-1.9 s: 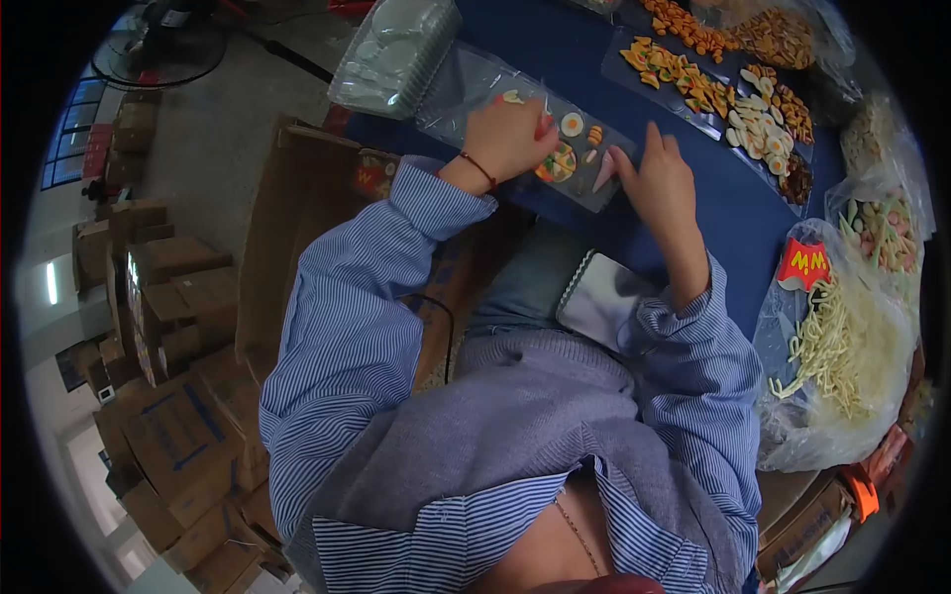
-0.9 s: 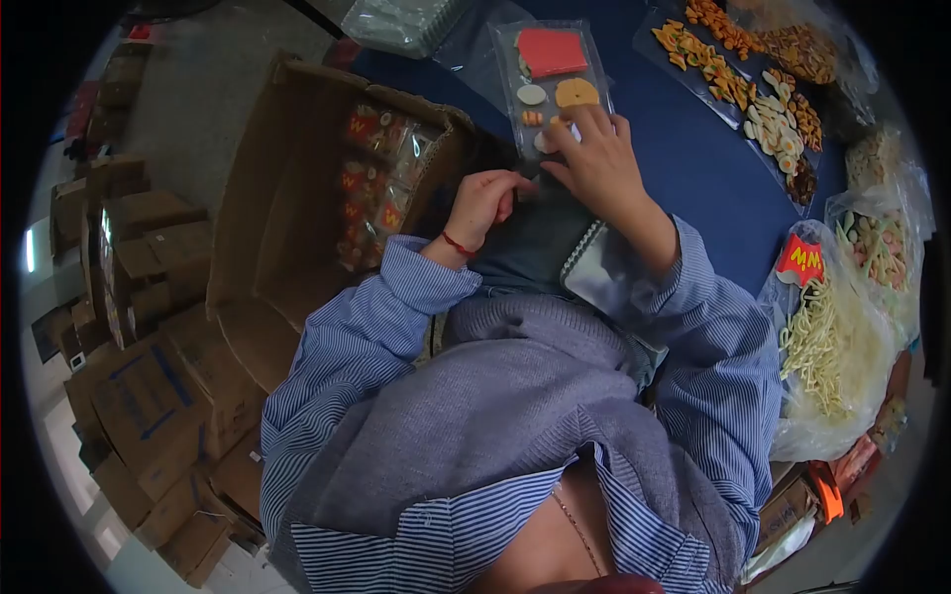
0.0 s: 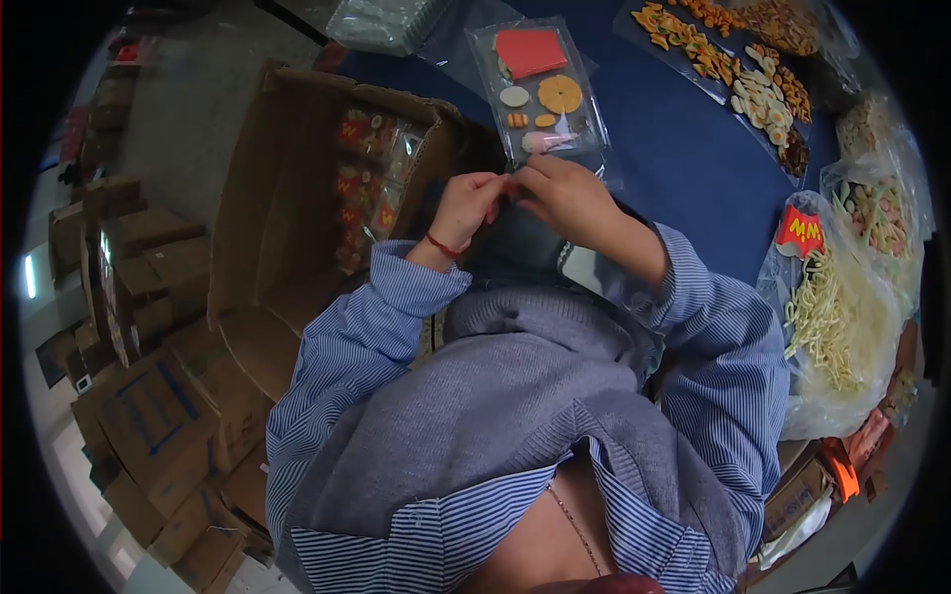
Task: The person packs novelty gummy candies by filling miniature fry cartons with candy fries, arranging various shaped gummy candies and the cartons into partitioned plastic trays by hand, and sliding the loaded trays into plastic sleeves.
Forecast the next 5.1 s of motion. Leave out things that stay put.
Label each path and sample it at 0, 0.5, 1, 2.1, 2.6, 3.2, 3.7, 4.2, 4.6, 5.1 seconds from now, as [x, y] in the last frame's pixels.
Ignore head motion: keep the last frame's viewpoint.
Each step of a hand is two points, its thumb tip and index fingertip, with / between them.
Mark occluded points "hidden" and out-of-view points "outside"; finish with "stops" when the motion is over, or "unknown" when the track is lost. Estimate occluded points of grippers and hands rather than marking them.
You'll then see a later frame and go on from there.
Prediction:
filled candy tray in clear sleeve: [538, 92] [548, 109] [542, 101] outside hidden hidden outside stops
clear partitioned plastic tray: [379, 18] [379, 18] [379, 18] [379, 18] [379, 18] [379, 18] [379, 18] [386, 4] outside outside
left hand: [506, 177]/[518, 193] [504, 196]/[502, 196] [511, 164]/[505, 163] outside [549, 112]/[527, 95] [534, 66]/[529, 73] [585, 110]/[557, 90] unknown
right hand: [527, 198]/[529, 188] [720, 377]/[723, 375] [599, 155]/[605, 140] [673, 96]/[671, 72] [618, 311]/[621, 247] [616, 284]/[620, 242] [792, 556]/[815, 547] [807, 570]/[836, 559] [787, 565]/[803, 570] [769, 270]/[782, 258]

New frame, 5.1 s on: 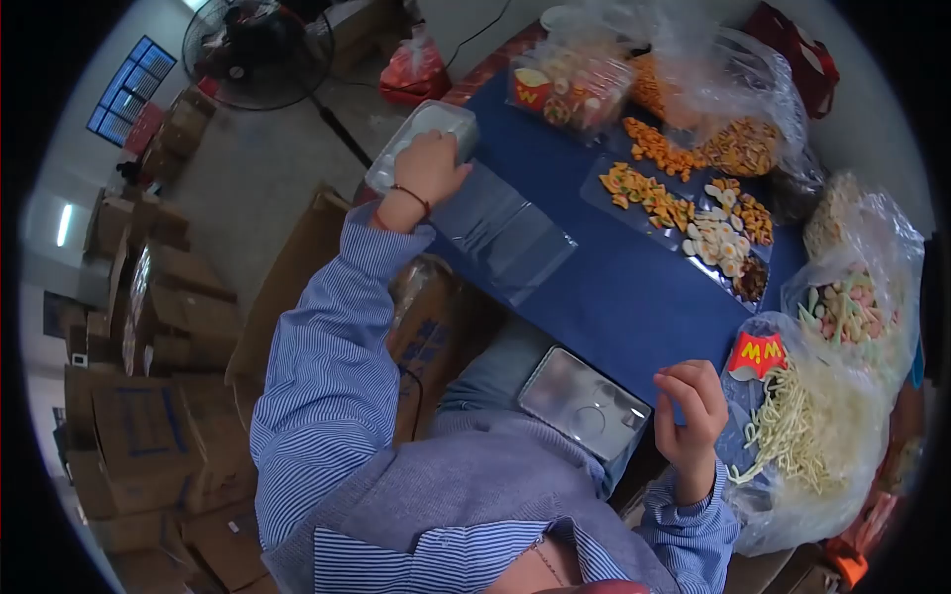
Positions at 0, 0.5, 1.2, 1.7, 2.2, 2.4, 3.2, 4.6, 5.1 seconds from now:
clear partitioned plastic tray: [423, 144] [427, 150] [493, 144] [469, 111] [425, 145] [425, 150] [654, 291] [660, 334] [660, 334]
red miniature fry carton: [752, 356] [752, 356] [752, 356] [752, 356] [752, 356] [752, 356] [752, 356] [742, 372] [710, 446]
left hand: [463, 164]/[450, 157] [423, 175]/[420, 176] [478, 175]/[473, 168] [462, 155]/[457, 150] [409, 161]/[407, 159] [385, 132]/[379, 132] [609, 352]/[629, 332] [722, 367]/[755, 352] [689, 439]/[722, 427]
right hand: [662, 391]/[666, 378] [548, 331]/[538, 315] [488, 169]/[495, 167] [470, 132]/[508, 109] [425, 170]/[463, 127] [423, 169]/[470, 132] [658, 323]/[664, 293] [765, 417]/[763, 423] [750, 421]/[754, 423]

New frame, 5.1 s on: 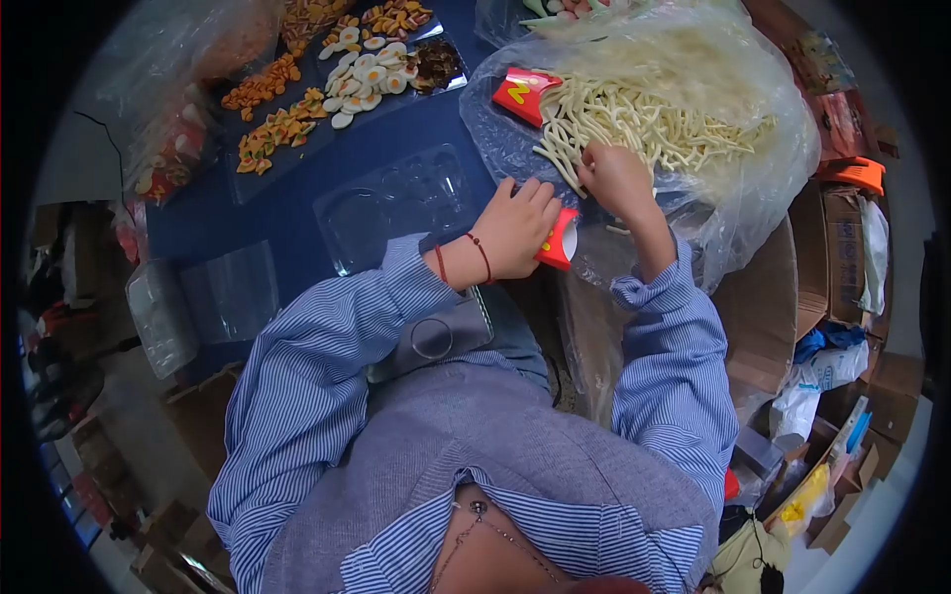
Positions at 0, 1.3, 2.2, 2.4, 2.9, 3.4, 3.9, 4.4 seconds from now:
red miniature fry carton: [556, 238] [551, 263] [534, 274] [530, 276] [529, 281] [511, 266] [494, 279] [436, 195]
bunch of pale candy fries: [571, 160] [525, 175] [529, 175] [529, 175] [529, 175] [529, 175] [520, 169] [498, 169]
left hand: [529, 253]/[549, 208] [533, 282]/[536, 238] unknown
right hand: [581, 167]/[590, 163] [537, 197]/[542, 185] [577, 149]/[590, 145] [570, 157]/[573, 154] [569, 125]/[579, 121] [581, 135]/[590, 135] [519, 195]/[537, 145] [493, 188]/[510, 168]

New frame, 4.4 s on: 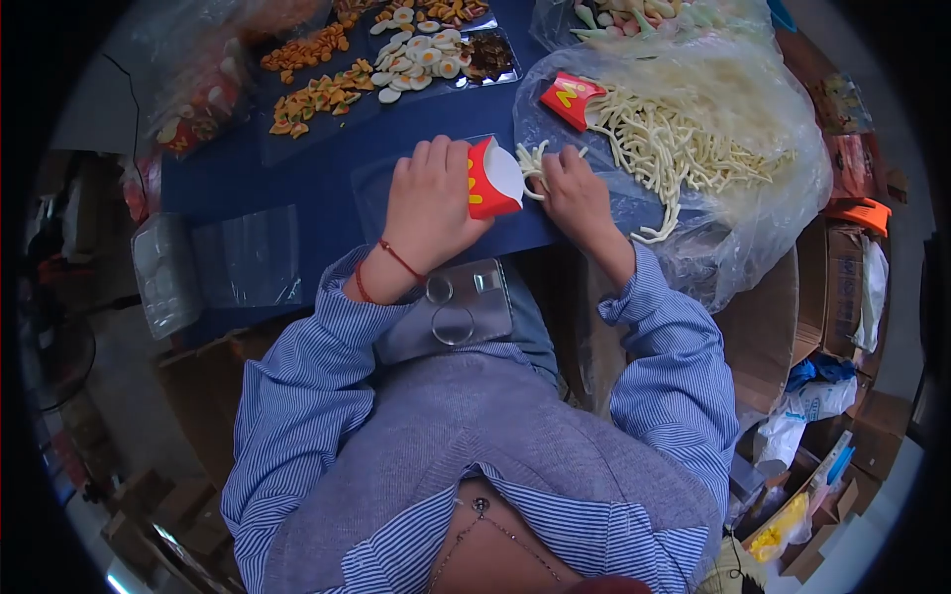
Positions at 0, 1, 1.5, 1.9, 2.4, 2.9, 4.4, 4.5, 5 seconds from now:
red miniature fry carton: [490, 178] [557, 142] [565, 133] [508, 126] [503, 151] [245, 263] [382, 189] [387, 186] [378, 193]
bunch of pale candy fries: [538, 166] [573, 136] [571, 132] [529, 121] [521, 136] [274, 222] [396, 169] stops
fried egg gummy: hidden hidden hidden hidden hidden hidden hidden [445, 65] [424, 160]
left hand: [489, 208]/[467, 154] [544, 168]/[538, 117] [570, 168]/[556, 116] [527, 155]/[499, 99] [512, 177]/[486, 126] [294, 245]/[234, 237] [413, 197]/[375, 159] [415, 203]/[384, 164] [406, 204]/[381, 174]
right hand: [533, 183]/[551, 166] [566, 152]/[561, 125] [569, 140]/[565, 132] [534, 191]/[544, 176] [527, 150]/[527, 140] [330, 203]/[308, 204] [454, 107]/[457, 91] [446, 69]/[451, 54] [421, 161]/[423, 155]

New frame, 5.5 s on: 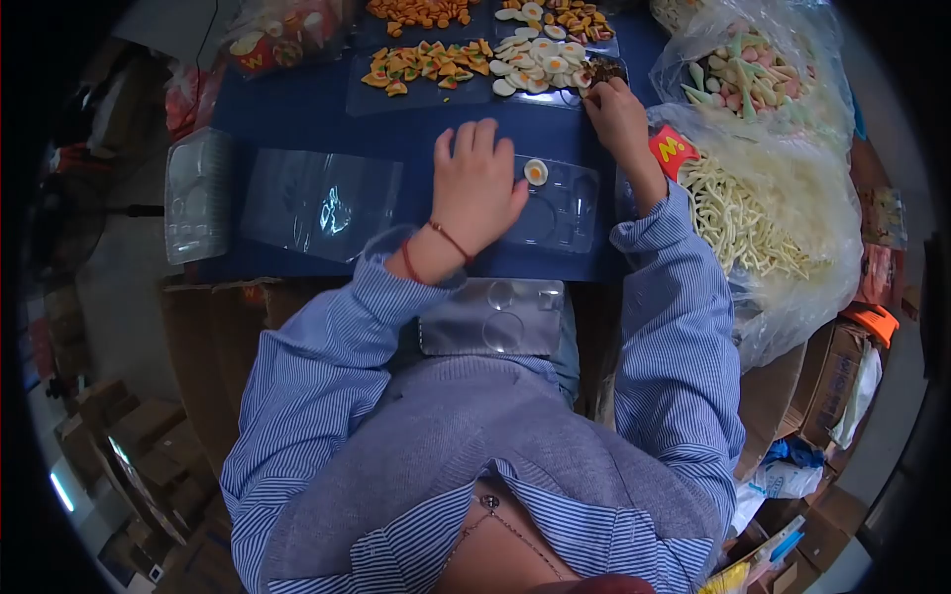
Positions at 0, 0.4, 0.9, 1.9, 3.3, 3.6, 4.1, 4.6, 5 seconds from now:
brown cola bottle gummy: [588, 88] [640, 109] [606, 161] [591, 225] [576, 235] [570, 231] [544, 224] stops
pale green ice cream cone gummy: hidden hidden hidden hidden hidden [656, 127] [562, 202] [548, 176] [548, 176]
left hand: [518, 177]/[507, 146] [596, 73]/[589, 65] [593, 154]/[591, 142] [571, 222]/[569, 210] [551, 252]/[564, 239] [547, 252]/[563, 235] [474, 109]/[466, 102] [441, 90]/[433, 85] [442, 56]/[432, 53]
right hand: [588, 96]/[594, 93] [637, 113]/[635, 106] [597, 154]/[599, 143] [583, 233]/[585, 223] [694, 77]/[695, 73] [642, 145]/[644, 131] [578, 207]/[581, 196] [547, 22]/[554, 19] [571, 30]/[586, 24]

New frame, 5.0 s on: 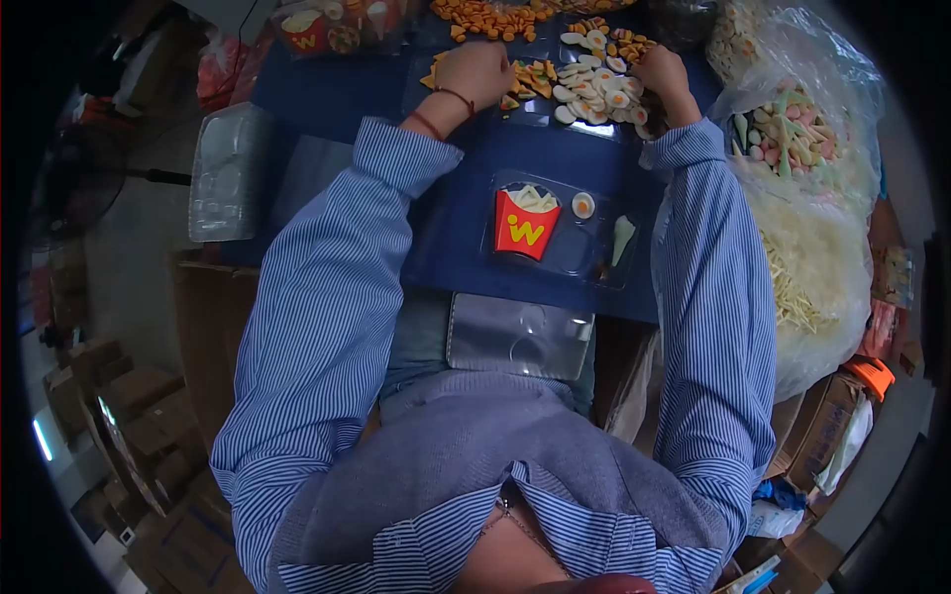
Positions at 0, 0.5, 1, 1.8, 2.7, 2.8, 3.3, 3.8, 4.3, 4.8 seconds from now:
small hot dog gummy: [636, 59] [643, 57] [667, 47] [600, 232] [598, 225] hidden hidden hidden hidden hidden
small orange gummy: hidden hidden [511, 26] hidden [608, 201] [610, 211] [594, 224] [596, 232] [595, 221] [583, 198]
left hand: [507, 71]/[496, 66] [493, 32]/[492, 22] [513, 33]/[512, 23] [547, 41]/[543, 34] [603, 190]/[606, 187] [597, 199]/[603, 198] [582, 207]/[588, 211] [586, 216]/[594, 222] [582, 217]/[590, 206] [555, 257]/[564, 227]
right hand: [630, 63]/[644, 60] [644, 57]/[645, 55] [671, 46]/[667, 39] [600, 239]/[611, 237] [612, 204]/[610, 192] [604, 211]/[604, 193] [601, 226]/[603, 214] [604, 237]/[612, 223] [597, 231]/[610, 214] [588, 193]/[594, 190]

